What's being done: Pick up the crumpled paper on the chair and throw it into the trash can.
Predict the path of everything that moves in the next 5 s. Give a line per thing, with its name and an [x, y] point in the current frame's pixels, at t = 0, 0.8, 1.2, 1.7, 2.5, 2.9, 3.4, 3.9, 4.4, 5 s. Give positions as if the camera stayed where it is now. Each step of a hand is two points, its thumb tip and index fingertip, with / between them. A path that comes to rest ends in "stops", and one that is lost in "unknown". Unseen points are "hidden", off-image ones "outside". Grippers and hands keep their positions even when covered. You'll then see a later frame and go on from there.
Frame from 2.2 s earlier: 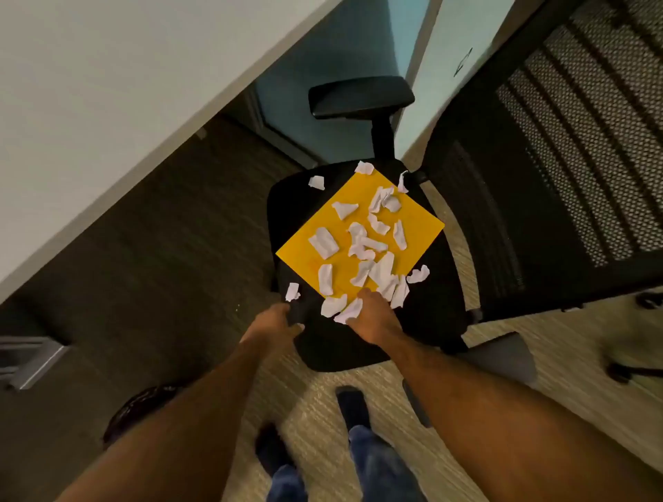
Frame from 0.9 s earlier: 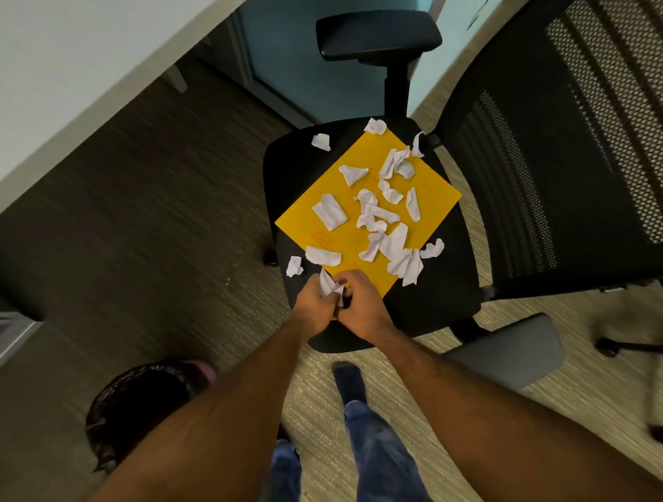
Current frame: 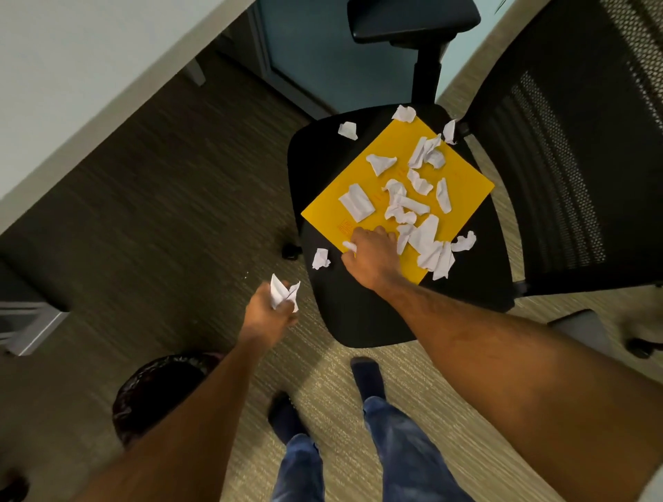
crumpled white paper scrap: [283, 294] [273, 305] [266, 298] [232, 356] [189, 386] [189, 386] [189, 386] [189, 386] hidden hidden
crumpled white paper scrap: [292, 296] [277, 307] [261, 305] hidden hidden hidden hidden hidden hidden hidden
small crumpled white paper scrap: [321, 259] [317, 263] [294, 280] [214, 362] hidden hidden hidden hidden hidden hidden
left hand: [290, 301]/[284, 286] [275, 315]/[269, 302] [262, 312]/[258, 305] [204, 385]/[206, 375] [143, 446]/[135, 447] [165, 433]/[160, 428] [221, 373]/[217, 364] [281, 332]/[276, 319] [336, 301]/[327, 287] [399, 267]/[392, 255]
right hand: [350, 249]/[356, 242] [318, 268]/[322, 257] [279, 286]/[280, 293] [197, 369]/[202, 371] [153, 429]/[171, 406] [191, 414]/[200, 413] [260, 356]/[264, 358] [336, 316]/[341, 312] [420, 276]/[419, 266] [433, 283]/[451, 239]

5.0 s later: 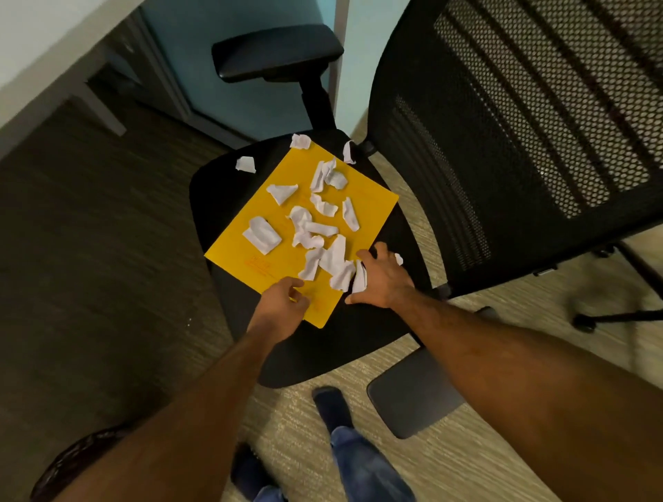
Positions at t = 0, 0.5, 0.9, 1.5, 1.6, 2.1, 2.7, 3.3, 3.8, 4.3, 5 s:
curled white paper scrap: [398, 259] [375, 275] hidden hidden hidden hidden hidden hidden hidden hidden hidden
crumpled white paper strip: [359, 277] [379, 303] [352, 281] [315, 289] [305, 294] [280, 300] [278, 275] [279, 273] [279, 272] [222, 318] [91, 468]
crumpled white paper scrap: [342, 275] [342, 275] [342, 275] [342, 275] [341, 278] [352, 300] [349, 276] hidden hidden hidden hidden
wide white paper scrap: [334, 255] [334, 255] [334, 255] [334, 255] [334, 255] [334, 255] [333, 257] [340, 258] [324, 274] [232, 317] [98, 468]
twisted white paper scrap: [311, 264] [311, 264] [311, 264] [311, 264] [311, 264] [311, 264] [311, 264] [313, 263] [284, 270] [218, 310] [92, 457]
left hand: [306, 295]/[301, 283] [341, 281]/[334, 269] [349, 253]/[343, 245] [315, 267]/[321, 259] [305, 271]/[313, 264] [280, 274]/[288, 266] [290, 272]/[290, 279] [314, 264]/[306, 272] [285, 272]/[282, 257] [218, 308]/[229, 305] [86, 459]/[96, 453]
right hand: [347, 304]/[362, 256] [378, 282]/[369, 267] [352, 260]/[353, 245] [347, 255]/[344, 249] [347, 263]/[357, 250] [351, 284]/[359, 272] [339, 244]/[350, 251] [343, 250]/[352, 259] [326, 263]/[312, 254] [233, 292]/[227, 293] [87, 456]/[83, 457]

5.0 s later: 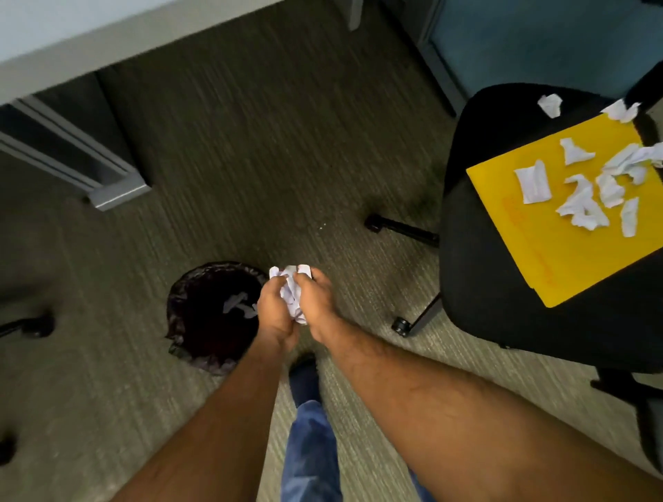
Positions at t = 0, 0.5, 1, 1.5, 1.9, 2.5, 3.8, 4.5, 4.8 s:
crumpled white paper strip: [290, 290] [205, 313] hidden hidden hidden hidden hidden hidden hidden
wide white paper scrap: [293, 293] [199, 302] hidden hidden hidden hidden hidden hidden hidden
rectangular white paper scrap: [534, 182] [534, 182] [534, 182] [534, 182] [534, 182] [528, 179] [489, 175] [518, 173] [536, 171]
triangular white paper scrap: [575, 152] [575, 152] [575, 152] [575, 152] [575, 152] [575, 152] [570, 150] [563, 145] [554, 162]
left hand: [288, 280]/[299, 280] [173, 317]/[198, 311] [225, 313]/[231, 313] [328, 249]/[323, 245] [410, 216]/[398, 209] [474, 198]/[469, 197] [513, 163]/[509, 144] [545, 130]/[546, 152] [571, 132]/[581, 145]
right hand: [293, 278]/[284, 277] [215, 296]/[215, 297] [273, 295]/[276, 300] [388, 266]/[390, 267] [494, 227]/[495, 225] [530, 189]/[547, 170] [562, 156]/[584, 132] [562, 141]/[562, 138] [556, 168]/[554, 144]

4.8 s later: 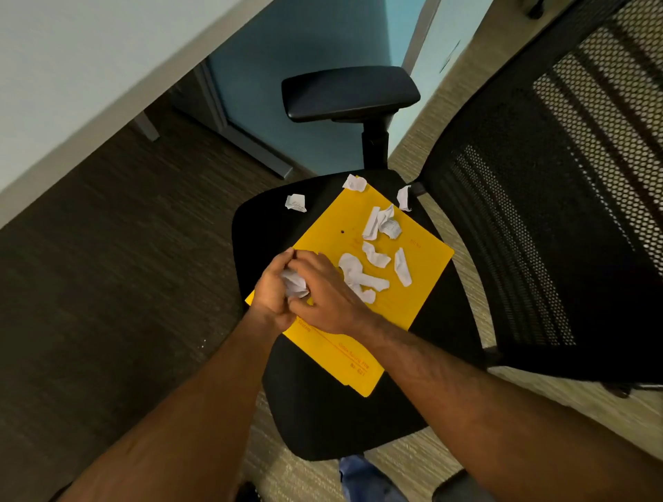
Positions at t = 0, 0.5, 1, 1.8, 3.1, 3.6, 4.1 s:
rectangular white paper scrap: [294, 285] [296, 308] [299, 321] [222, 383] hidden hidden hidden
triangular white paper scrap: [295, 281] [298, 303] [300, 316] [220, 382] hidden hidden hidden
crumpled white paper scraps: [367, 288] [360, 290] [365, 295] [234, 361] hidden hidden hidden
left hand: [296, 249]/[307, 260] [297, 285]/[301, 279] [304, 306]/[303, 292] [207, 365]/[219, 348] outside outside [144, 444]/[140, 434]
right hand: [292, 294]/[286, 267] [349, 304]/[361, 276] [365, 307]/[368, 301] [220, 383]/[219, 342] outside outside [211, 420]/[212, 410]

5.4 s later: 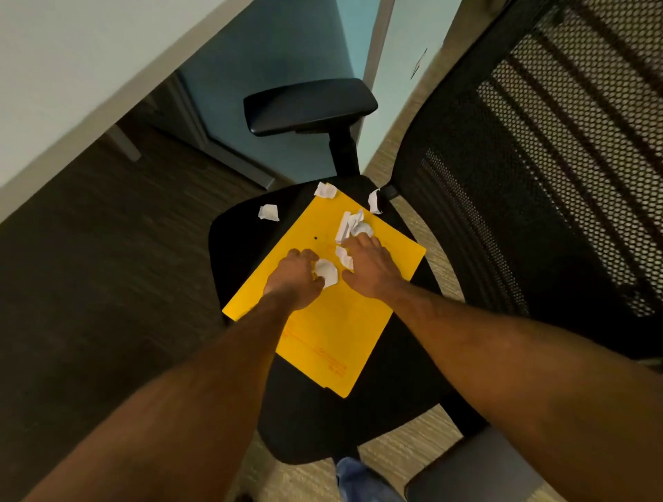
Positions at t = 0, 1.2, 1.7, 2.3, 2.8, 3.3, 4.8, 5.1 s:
crumpled white paper scrap: [326, 272] [326, 270] [311, 273] [318, 270] [306, 282] [294, 275] [193, 354] [115, 438]
twisted white paper scrap: [345, 258] [332, 282] [316, 284] [313, 286] [309, 287] [297, 280] hidden hidden
narrow white paper strip: [376, 268] [376, 268] [374, 261] [326, 282] [312, 288] [299, 280] hidden hidden
crumpled white paper clump: [353, 226] [353, 226] [353, 226] [353, 226] [353, 226] [344, 223] [205, 363] [125, 445]
left hand: [322, 278]/[314, 256] [340, 262]/[344, 265] [331, 267]/[320, 256] [337, 263]/[332, 258] [315, 264]/[311, 257] [300, 257]/[296, 249] [193, 350]/[203, 336] [115, 434]/[125, 416]
right hand: [341, 271]/[343, 243] [329, 287]/[330, 267] [365, 271]/[379, 253] [325, 279]/[329, 276] [349, 248]/[359, 235] [324, 236]/[351, 207] [196, 346]/[185, 343] [107, 437]/[92, 439]

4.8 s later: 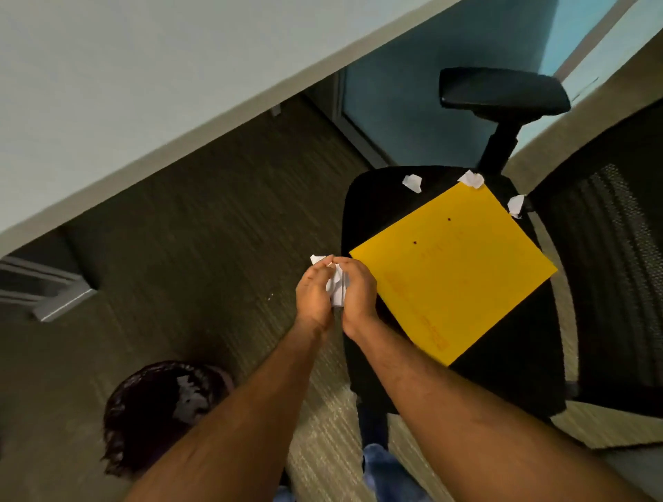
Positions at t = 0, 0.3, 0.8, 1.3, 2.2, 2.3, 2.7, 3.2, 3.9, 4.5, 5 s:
crumpled white paper scrap: [327, 274] [245, 317] [139, 413] hidden hidden hidden hidden hidden hidden hidden hidden
crumpled white paper clump: [337, 285] [253, 325] [147, 413] [125, 433] hidden hidden hidden hidden hidden hidden hidden
small curled white paper scrap: [516, 205] [516, 205] [516, 205] [516, 205] [516, 205] [516, 205] [516, 205] [516, 205] [515, 201] [456, 203] [419, 208]
left hand: [333, 269]/[339, 263] [251, 312]/[259, 303] [129, 407]/[141, 399] [92, 413]/[116, 410] [268, 301]/[267, 292] [290, 287]/[290, 279] [361, 266]/[361, 259] [415, 247]/[420, 238] [428, 217]/[428, 210] [461, 197]/[442, 202] [424, 202]/[419, 201]
right hand: [338, 267]/[329, 261] [249, 310]/[237, 308] [134, 396]/[123, 409] [127, 398]/[129, 398] [326, 309]/[328, 309] [349, 300]/[351, 299] [428, 281]/[427, 280] [471, 252]/[469, 252] [504, 205]/[525, 207] [453, 207]/[451, 213] [468, 183]/[472, 188]

